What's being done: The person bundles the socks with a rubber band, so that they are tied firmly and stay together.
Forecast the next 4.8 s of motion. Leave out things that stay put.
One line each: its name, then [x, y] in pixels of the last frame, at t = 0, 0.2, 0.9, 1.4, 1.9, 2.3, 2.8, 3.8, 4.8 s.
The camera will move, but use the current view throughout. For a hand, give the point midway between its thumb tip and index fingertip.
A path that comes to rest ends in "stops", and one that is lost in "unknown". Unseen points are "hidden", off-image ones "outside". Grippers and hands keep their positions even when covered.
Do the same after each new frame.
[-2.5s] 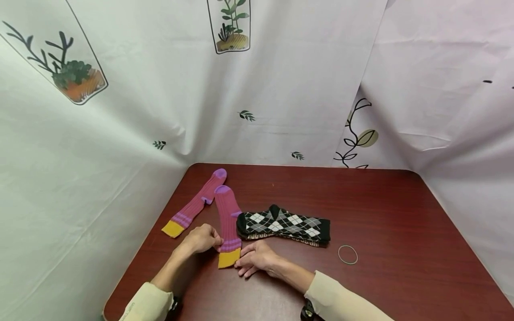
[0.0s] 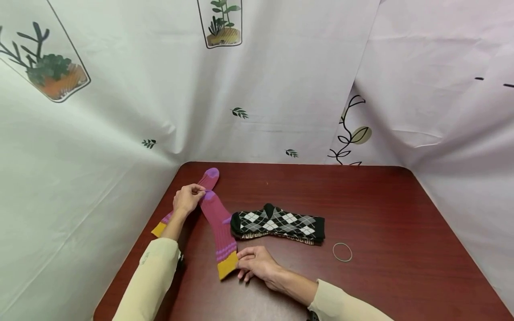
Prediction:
pink sock with yellow cuff: [221, 230] [219, 232] [217, 235] [227, 230] [251, 214] [268, 215] [277, 216] stops
left hand: [198, 192] [194, 193] [180, 195] [186, 187] [200, 182] [217, 191] [223, 206] [221, 215] [227, 219]
right hand: [230, 267] [228, 269] [238, 266] [263, 252] [294, 230] [316, 216] [327, 210] [324, 214] [322, 221]

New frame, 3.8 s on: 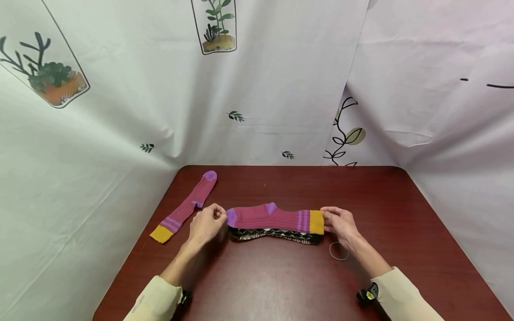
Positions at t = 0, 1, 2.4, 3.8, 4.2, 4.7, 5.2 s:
pink sock with yellow cuff: [190, 204] [190, 204] [190, 204] [188, 205] [193, 209] [204, 215] [208, 221]
left hand: [218, 217] [225, 220] [220, 216] [165, 219] [176, 226] [193, 235] [201, 239]
right hand: [320, 214] [318, 221] [318, 213] [251, 223] [231, 243] [223, 253] [221, 253]

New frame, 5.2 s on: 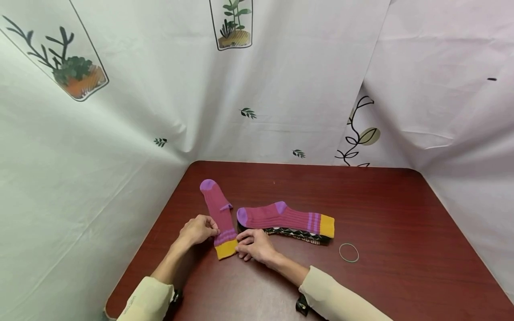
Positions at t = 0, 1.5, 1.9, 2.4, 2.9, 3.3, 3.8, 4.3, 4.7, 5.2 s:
pink sock with yellow cuff: [222, 217] [224, 226] [225, 230] [226, 234] [225, 233] [230, 228] [249, 212] [277, 204] [288, 207] [287, 212]
left hand: [211, 234] [197, 200] [197, 199] [194, 204] [187, 202] [188, 192] [197, 177] [223, 179] [236, 192] [237, 205]
right hand: [230, 249] [243, 253] [246, 257] [248, 258] [251, 256] [265, 241] [293, 219] [324, 200] [334, 200] [333, 208]

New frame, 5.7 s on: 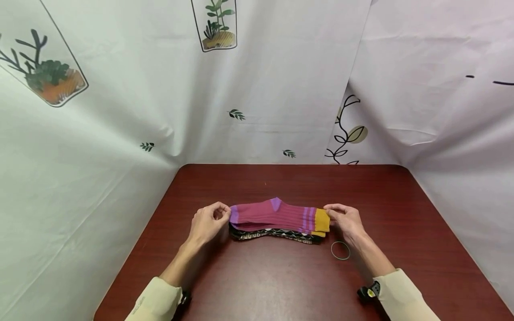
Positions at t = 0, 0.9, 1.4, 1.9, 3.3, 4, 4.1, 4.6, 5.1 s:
light green rubber band: [341, 251] [341, 251] [341, 251] [341, 251] [341, 251] [341, 250] [341, 250] [342, 249] [341, 236]
right hand: [323, 211] [322, 213] [321, 216] [323, 221] [342, 241] [341, 246] [341, 246] [341, 241] [342, 229]

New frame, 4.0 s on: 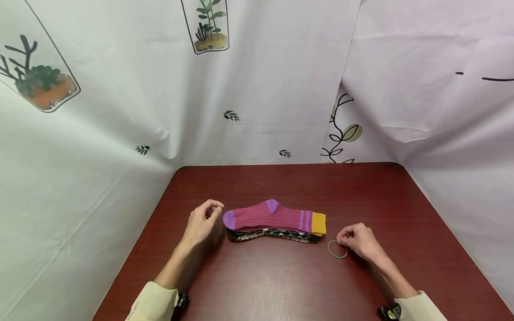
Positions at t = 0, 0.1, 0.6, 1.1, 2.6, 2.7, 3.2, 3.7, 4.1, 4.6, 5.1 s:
stack of black patterned socks: [272, 233] [272, 233] [272, 233] [272, 233] [272, 233] [272, 233] [272, 233] [291, 233] [292, 234] [295, 231] [297, 227]
light green rubber band: [337, 249] [337, 249] [338, 247] [337, 235] [337, 227] [337, 226] [339, 226] [341, 225] [341, 225] [340, 224] [335, 222]
left hand: [216, 209] [216, 209] [219, 210] [227, 210] [250, 209] [259, 210] [291, 223] [302, 234] [303, 235] [301, 231] [301, 227]
right hand: [338, 245] [337, 245] [338, 240] [338, 228] [331, 223] [331, 222] [333, 222] [335, 220] [333, 220] [333, 220] [327, 221]

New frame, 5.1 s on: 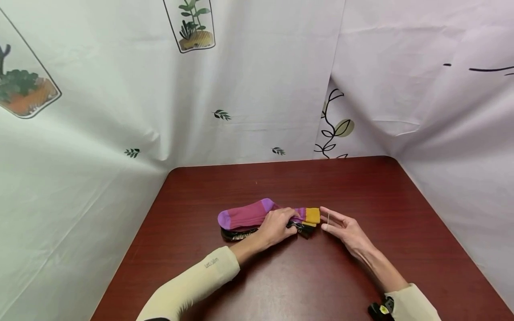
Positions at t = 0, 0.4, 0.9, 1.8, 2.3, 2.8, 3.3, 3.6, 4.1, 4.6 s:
stack of black patterned socks: [291, 225] [287, 219] [283, 216] [283, 217] [284, 217] [283, 216] [281, 214] [279, 213] [278, 212] [280, 215]
light green rubber band: [328, 218] [324, 218] [315, 215] [308, 211] [303, 216] [299, 217] stops
left hand: [294, 225] [293, 220] [290, 219] stops
right hand: [320, 218] [316, 217] [306, 216] [299, 213] [295, 220] stops

